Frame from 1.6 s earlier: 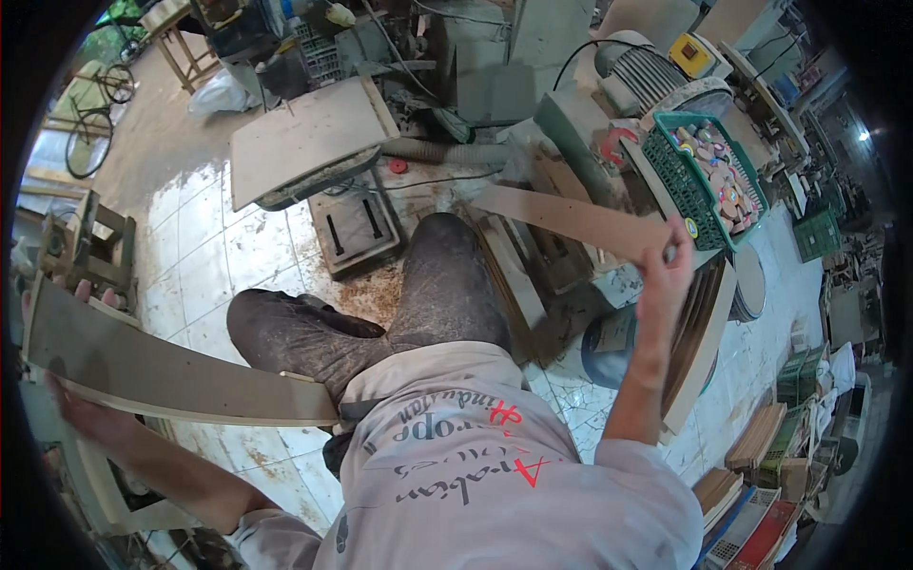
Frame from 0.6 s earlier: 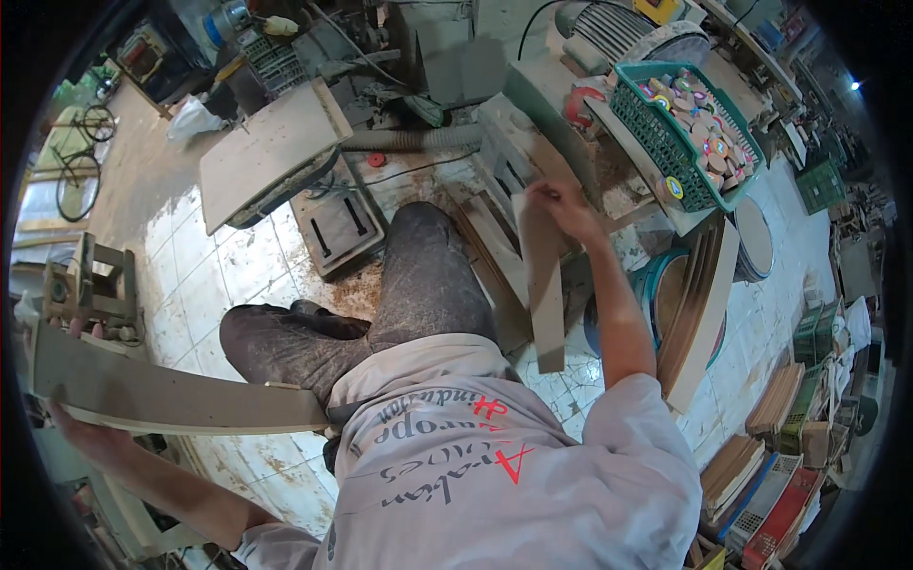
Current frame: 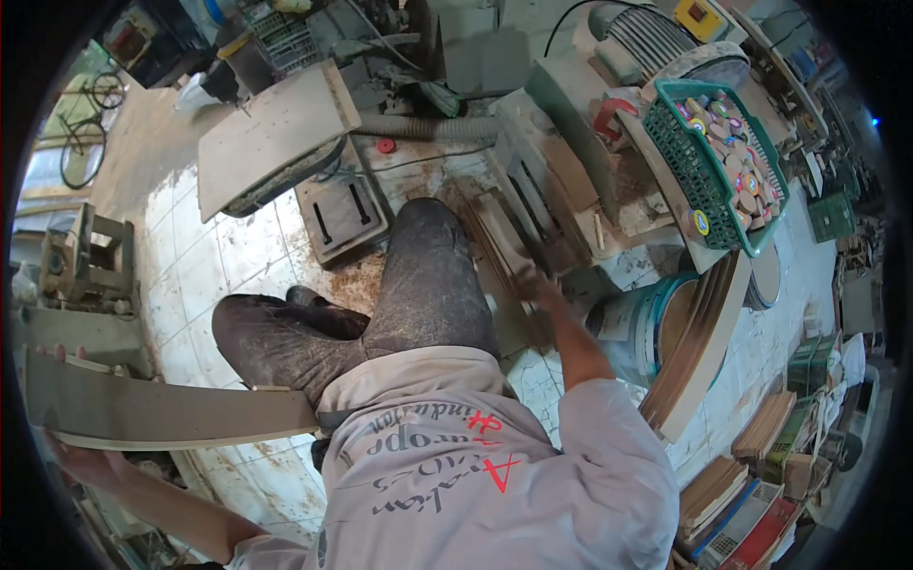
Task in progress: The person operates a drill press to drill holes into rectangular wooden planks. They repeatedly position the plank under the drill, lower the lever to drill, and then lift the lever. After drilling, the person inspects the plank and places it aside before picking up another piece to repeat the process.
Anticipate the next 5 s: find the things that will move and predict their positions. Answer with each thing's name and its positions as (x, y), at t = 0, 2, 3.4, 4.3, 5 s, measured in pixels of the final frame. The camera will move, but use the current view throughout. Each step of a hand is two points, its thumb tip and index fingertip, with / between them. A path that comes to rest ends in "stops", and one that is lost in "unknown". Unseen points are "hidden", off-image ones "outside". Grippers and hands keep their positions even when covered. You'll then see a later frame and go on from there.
wooden drilling jig with raised edge strips: (154, 413) (186, 391) (149, 301) (168, 274) (170, 276)
thin rectangular wooden plank: (712, 345) (723, 326) (321, 143) (164, 253) (168, 256)
right hand: (525, 294)/(541, 263) (702, 338)/(722, 339) (370, 250)/(382, 168) (243, 323)/(207, 259) (240, 327)/(207, 262)

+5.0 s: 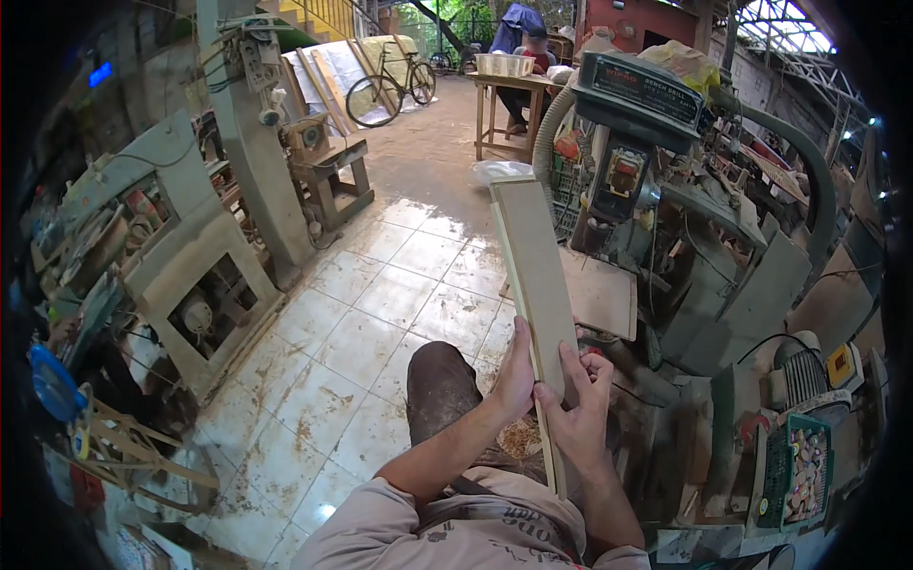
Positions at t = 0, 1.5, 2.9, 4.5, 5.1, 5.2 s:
wooden drilling jig with raised edge strips: (522, 321) hidden hidden (453, 371) (470, 305) (478, 285)
thin rectangular wooden plank: (548, 316) (514, 323) (498, 343) (465, 327) (464, 317) (468, 305)
left hand: (509, 316)/(566, 315) (498, 325)/(533, 323) (444, 281)/(470, 277) (480, 309)/(457, 285) (489, 317)/(460, 294) (481, 304)/(464, 280)
right hand: (538, 393)/(566, 347) (522, 399)/(539, 355) (580, 420)/(564, 413) (519, 465)/(514, 447) (511, 459)/(513, 438) (522, 459)/(525, 439)

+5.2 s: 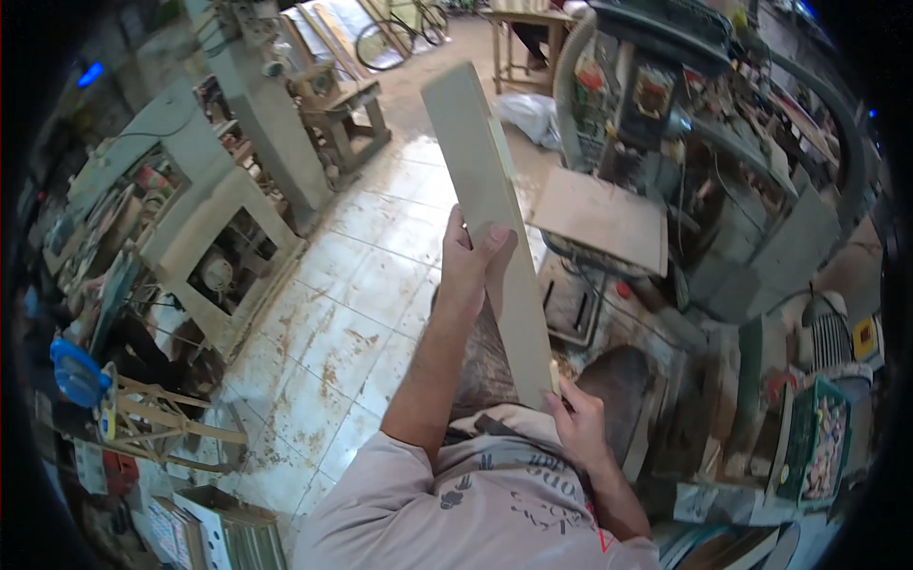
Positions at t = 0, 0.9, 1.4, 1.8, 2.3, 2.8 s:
wooden drilling jig with raised edge strips: (499, 207) (479, 240) (468, 258) (474, 246) (483, 206) (498, 241)
thin rectangular wooden plank: (489, 228) (495, 242) (490, 251) (483, 232) (480, 205) hidden
left hand: (503, 224)/(485, 202) (449, 196)/(461, 177) (476, 213)/(489, 189) (518, 234)/(503, 190) (455, 281)/(470, 220) (463, 267)/(498, 237)
right hand: (549, 398)/(552, 376) (573, 391)/(573, 379) (635, 355)/(606, 347) (612, 349)/(585, 341) (568, 259)/(585, 236) (679, 211)/(689, 217)

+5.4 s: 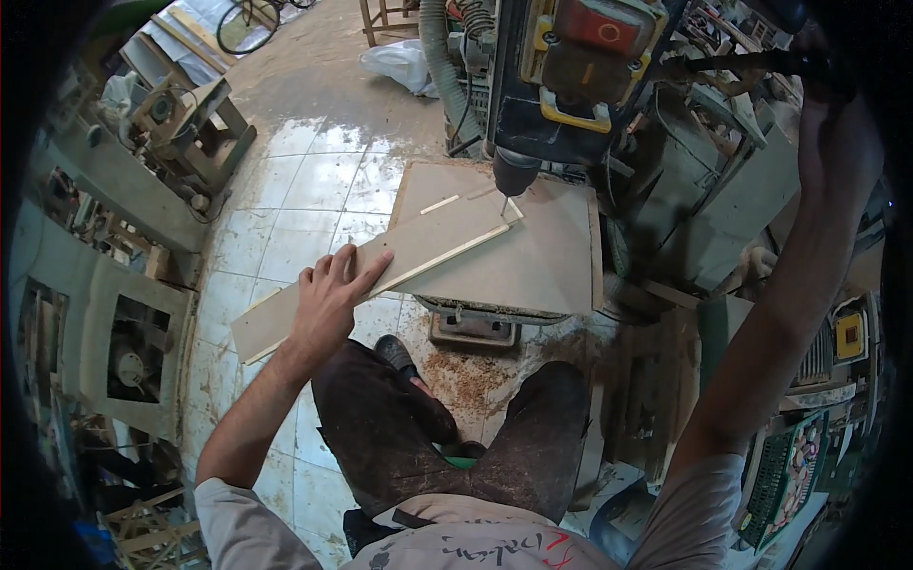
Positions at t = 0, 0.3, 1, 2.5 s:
wooden drilling jig with raised edge strips: (382, 266) (382, 266) (385, 266) (453, 322)
drill press feed lever with black grip: hidden (764, 77) (727, 229) hidden
left hand: (335, 294)/(386, 256) (335, 295)/(386, 257) (333, 299)/(385, 257) (454, 326)/(443, 277)

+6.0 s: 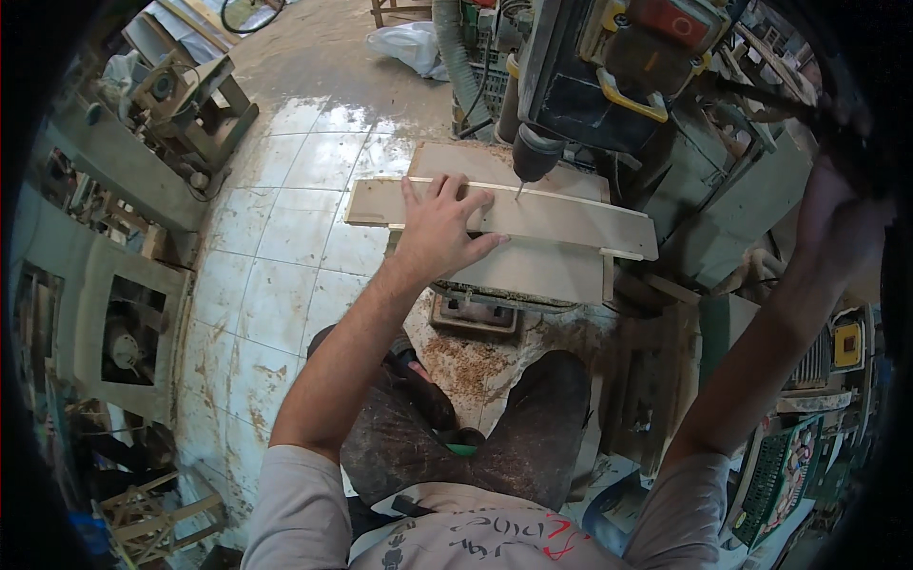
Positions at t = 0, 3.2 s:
wooden drilling jig with raised edge strips: (506, 217) (525, 196)
left hand: (497, 241)/(484, 197) (515, 217)/(505, 178)

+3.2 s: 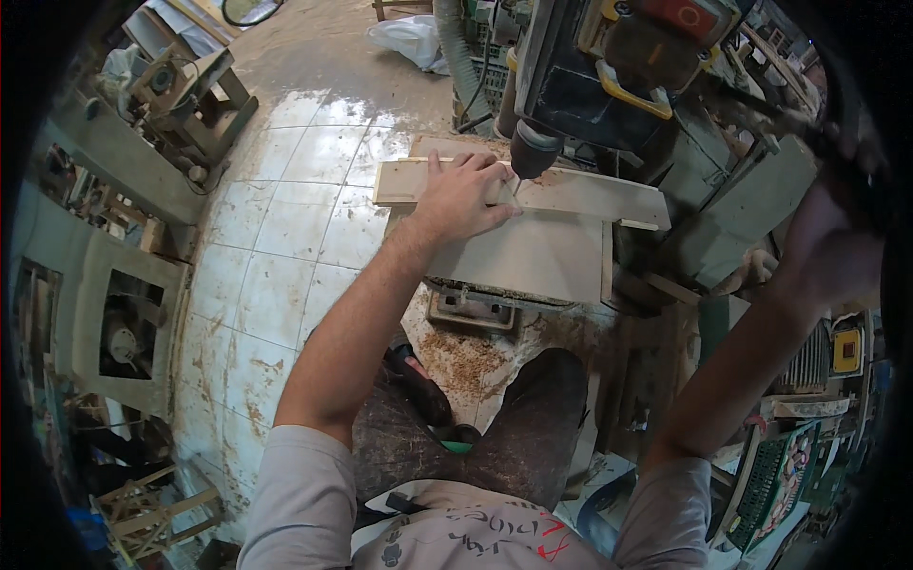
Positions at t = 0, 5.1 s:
wooden drilling jig with raised edge strips: (525, 192) (371, 260)
left hand: (514, 213)/(505, 174) (459, 241)/(468, 203)

